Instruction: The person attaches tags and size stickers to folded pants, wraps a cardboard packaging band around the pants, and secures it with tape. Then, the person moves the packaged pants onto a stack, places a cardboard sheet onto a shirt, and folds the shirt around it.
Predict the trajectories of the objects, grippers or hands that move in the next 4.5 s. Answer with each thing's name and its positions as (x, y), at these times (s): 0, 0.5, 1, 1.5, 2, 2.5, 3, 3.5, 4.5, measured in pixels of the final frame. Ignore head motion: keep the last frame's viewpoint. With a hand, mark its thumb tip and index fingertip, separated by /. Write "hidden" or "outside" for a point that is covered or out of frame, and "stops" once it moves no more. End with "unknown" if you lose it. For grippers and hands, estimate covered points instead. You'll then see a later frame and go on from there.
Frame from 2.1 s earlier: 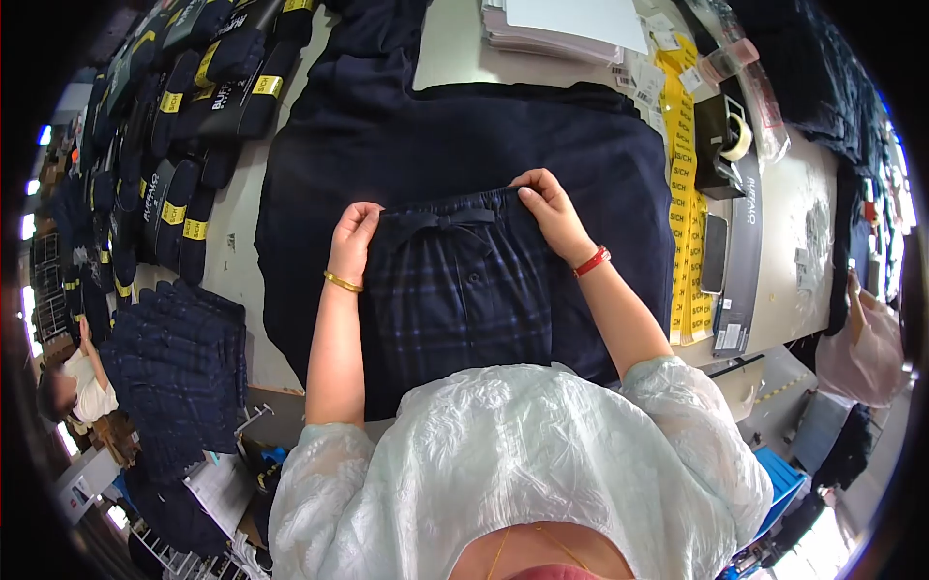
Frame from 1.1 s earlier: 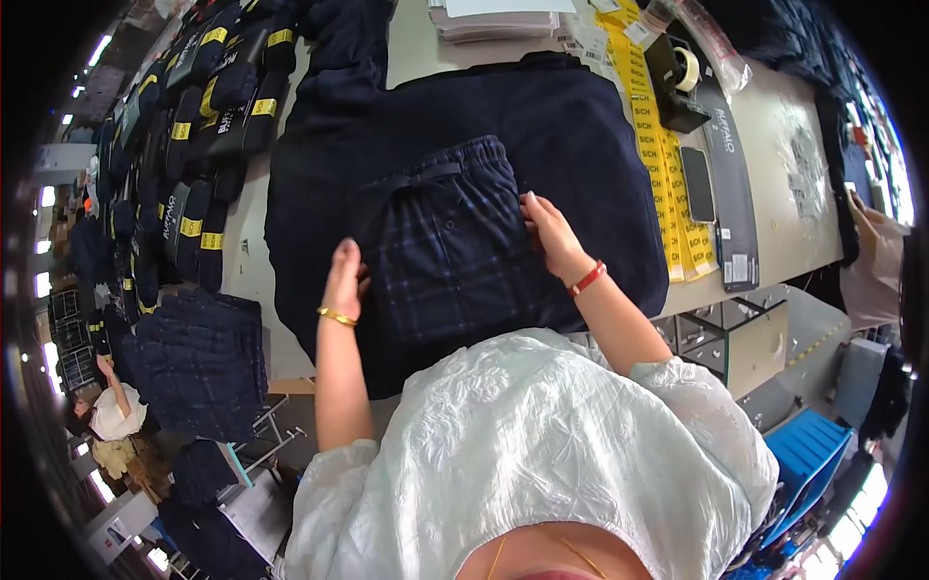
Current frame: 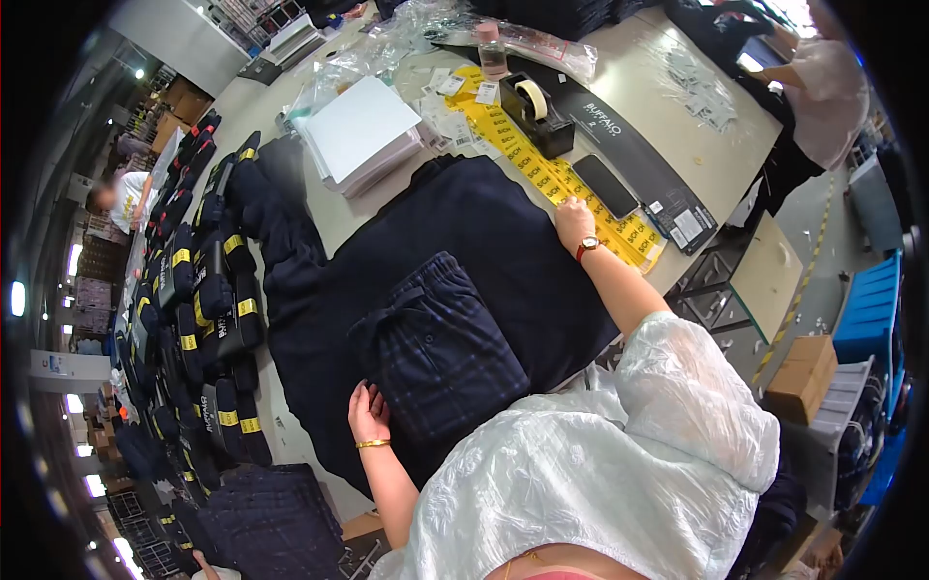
yellow S/CH size sticker strip: (531, 168) (534, 168) (503, 183) (492, 259) (532, 307) (526, 337) (503, 423) (478, 479) (455, 487)
left hand: (361, 389)/(365, 382) (360, 398)/(358, 390) (444, 320)/(429, 283) (373, 231)/(372, 229) (457, 260)/(455, 263) (454, 280)/(451, 280) (360, 300)/(358, 295) (446, 473)/(467, 449) (451, 477)/(449, 468)
right hand: (562, 211)/(565, 211) (574, 206)/(576, 210) (538, 259)/(526, 257) (610, 295)/(605, 297) (618, 360)/(615, 361) (610, 406)/(610, 405) (516, 436)/(516, 435) (462, 482)/(450, 481) (459, 472)/(458, 472)

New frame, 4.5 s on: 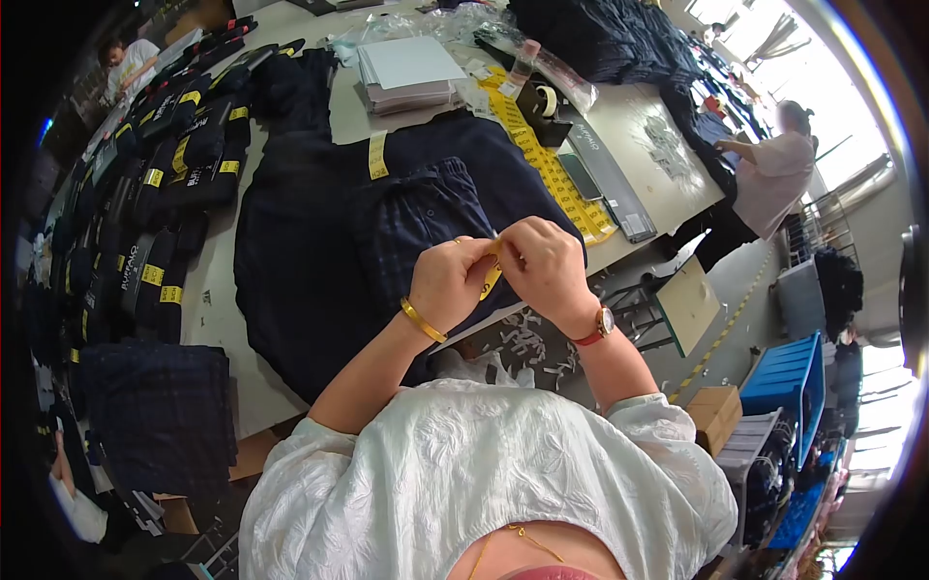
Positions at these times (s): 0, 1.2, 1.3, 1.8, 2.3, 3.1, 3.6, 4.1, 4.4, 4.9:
yellow S/CH size sticker strip: (491, 275) (462, 300) (454, 305) (429, 263) (466, 249) (432, 255) (422, 231) stops
left hand: (487, 266)/(491, 252) (464, 280)/(467, 263) (454, 286)/(455, 269) (432, 240)/(432, 235) (457, 219)/(458, 218) (419, 230)/(421, 230) (413, 220)/(419, 217) (410, 216)/(418, 211) (407, 214)/(414, 207) (404, 222)/(412, 212)
right hand: (509, 246)/(509, 243) (377, 171)/(387, 175) (376, 170)/(388, 173) (383, 142)/(387, 148) (383, 129)/(385, 131) (416, 155)/(413, 150) (438, 248)/(427, 242) (440, 262)/(429, 257) (439, 265)/(432, 264) (439, 277)/(431, 270)

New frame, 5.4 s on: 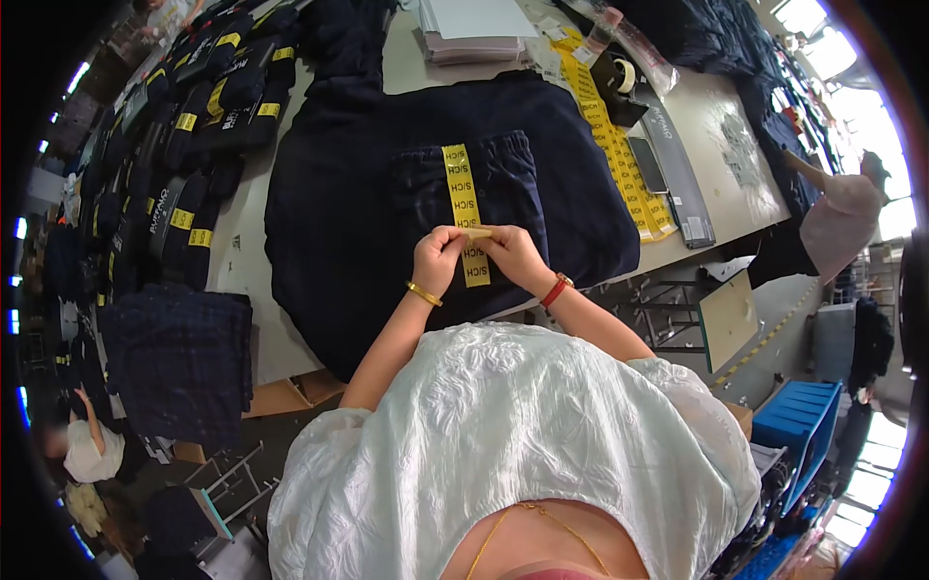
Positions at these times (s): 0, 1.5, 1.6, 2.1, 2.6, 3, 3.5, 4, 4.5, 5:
folded navy plaid pants and shirt set: (470, 207) (470, 207) (470, 207) (472, 210) (464, 175) (469, 214) (473, 219) stops
yellow S/CH size sticker strip: (466, 215) (465, 213) (466, 213) (467, 211) (445, 202) (479, 207) (485, 213) (479, 220) stops
left hand: (466, 245)/(468, 239) (466, 288)/(471, 288) (465, 292)/(469, 292) (458, 270)/(465, 270) (432, 217)/(424, 198) (409, 222)/(410, 209) (430, 215)/(416, 184) (444, 180)/(446, 174) (439, 181)/(442, 171) (453, 175)/(451, 170)
right hand: (481, 255)/(474, 244) (609, 326)/(609, 321) (612, 353)/(616, 350) (512, 287)/(507, 278) (510, 199)/(509, 172) (531, 181)/(531, 177) (519, 187)/(524, 167) (479, 179)/(478, 184) (470, 188)/(474, 193) (478, 189)/(480, 195)

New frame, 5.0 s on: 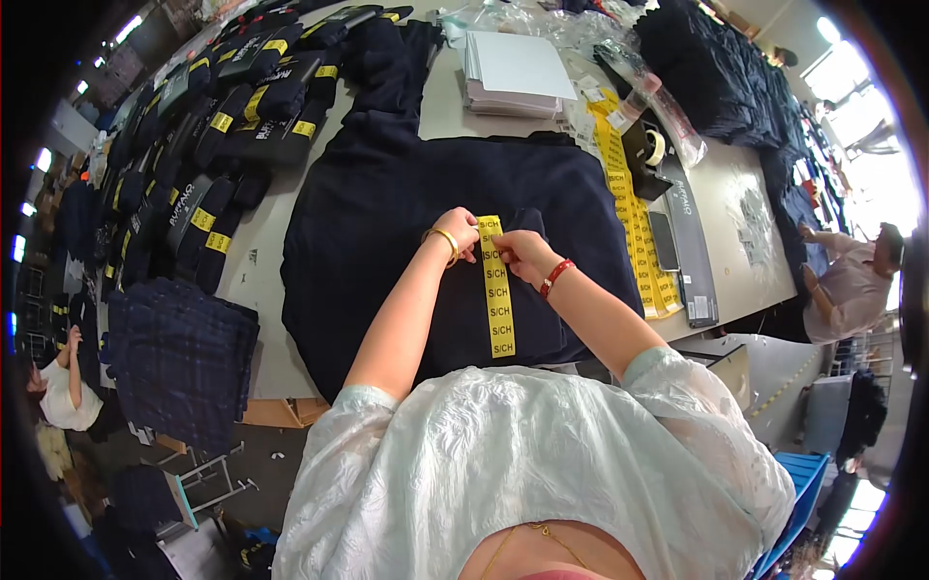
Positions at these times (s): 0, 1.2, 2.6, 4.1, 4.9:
left hand: (475, 238)/(474, 231) (477, 252)/(479, 240) (477, 240)/(476, 230) (461, 225)/(454, 227) (415, 275)/(405, 268)
right hand: (497, 257)/(498, 262) (502, 249)/(497, 254) (503, 249)/(500, 253) (461, 253)/(472, 235) (542, 233)/(547, 219)

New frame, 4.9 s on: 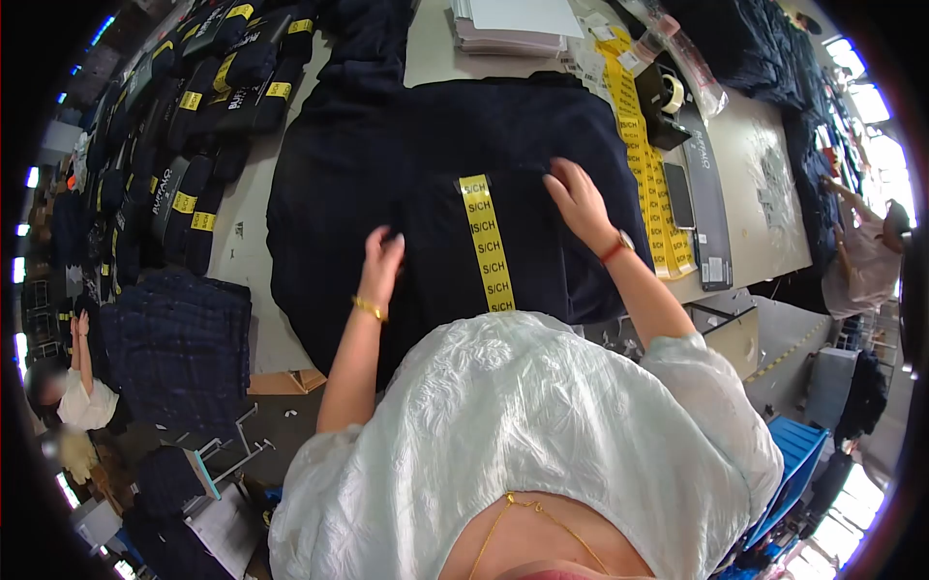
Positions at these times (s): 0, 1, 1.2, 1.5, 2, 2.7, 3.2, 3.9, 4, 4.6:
folded navy plaid pants and shirt set: (482, 246) (489, 251) (486, 253) (485, 252) (501, 240) (485, 227) stops
yellow S/CH size sticker strip: (486, 244) (493, 278) (489, 283) (487, 276) (516, 247) (495, 215) stops
black Buffalo cardboard packaging band: (705, 174) (705, 174) (705, 174) (705, 174) (705, 174) (703, 157) (716, 164) (630, 202) (606, 181) (563, 147)
left hand: (402, 241)/(393, 232) (434, 277)/(416, 258) (426, 299)/(417, 287) (430, 304)/(428, 297) (506, 307)/(503, 270) (508, 307)/(507, 268) (509, 304)/(510, 266) (594, 271)/(605, 241) (596, 265)/(602, 245) (588, 225)/(595, 223)
right hand: (543, 192)/(550, 174) (535, 326)/(532, 325) (569, 315)/(572, 310) (547, 306)/(546, 300) (543, 323)/(550, 290) (701, 239)/(719, 225) (747, 241)/(743, 245) (836, 225)/(835, 207) (796, 191)/(802, 165) (622, 238)/(626, 229)

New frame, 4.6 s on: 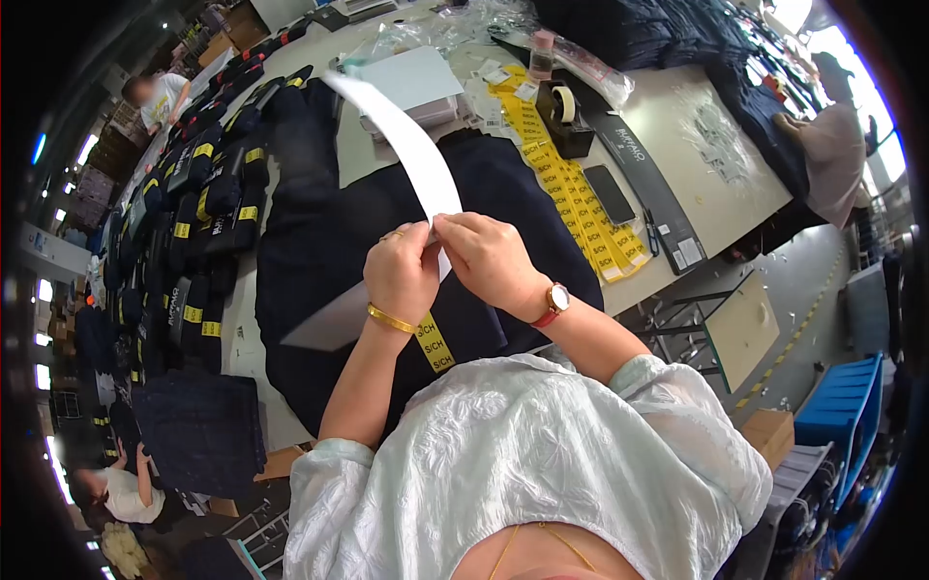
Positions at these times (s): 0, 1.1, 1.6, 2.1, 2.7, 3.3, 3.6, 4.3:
yellow S/CH size sticker strip: (433, 341) (433, 341) (433, 341) (433, 341) (433, 341) (367, 280) (378, 285) (392, 271)
black Buffalo cardboard packaging band: (433, 196) (425, 322) (426, 349) (414, 311) (413, 327) (425, 350) (425, 347) (418, 343)
left hand: (428, 247)/(429, 243) (422, 354)/(417, 330) (383, 333)/(365, 338) (377, 294)/(360, 304) (378, 307)/(362, 315) (394, 346)/(378, 347) (395, 345)/(379, 348) (385, 335)/(369, 339)
right hand: (447, 245)/(441, 236) (466, 278)/(457, 258) (463, 298)/(465, 284) (427, 277)/(450, 257) (432, 283)/(452, 272) (405, 276)/(409, 281) (409, 287)/(413, 288) (434, 312)/(450, 302)

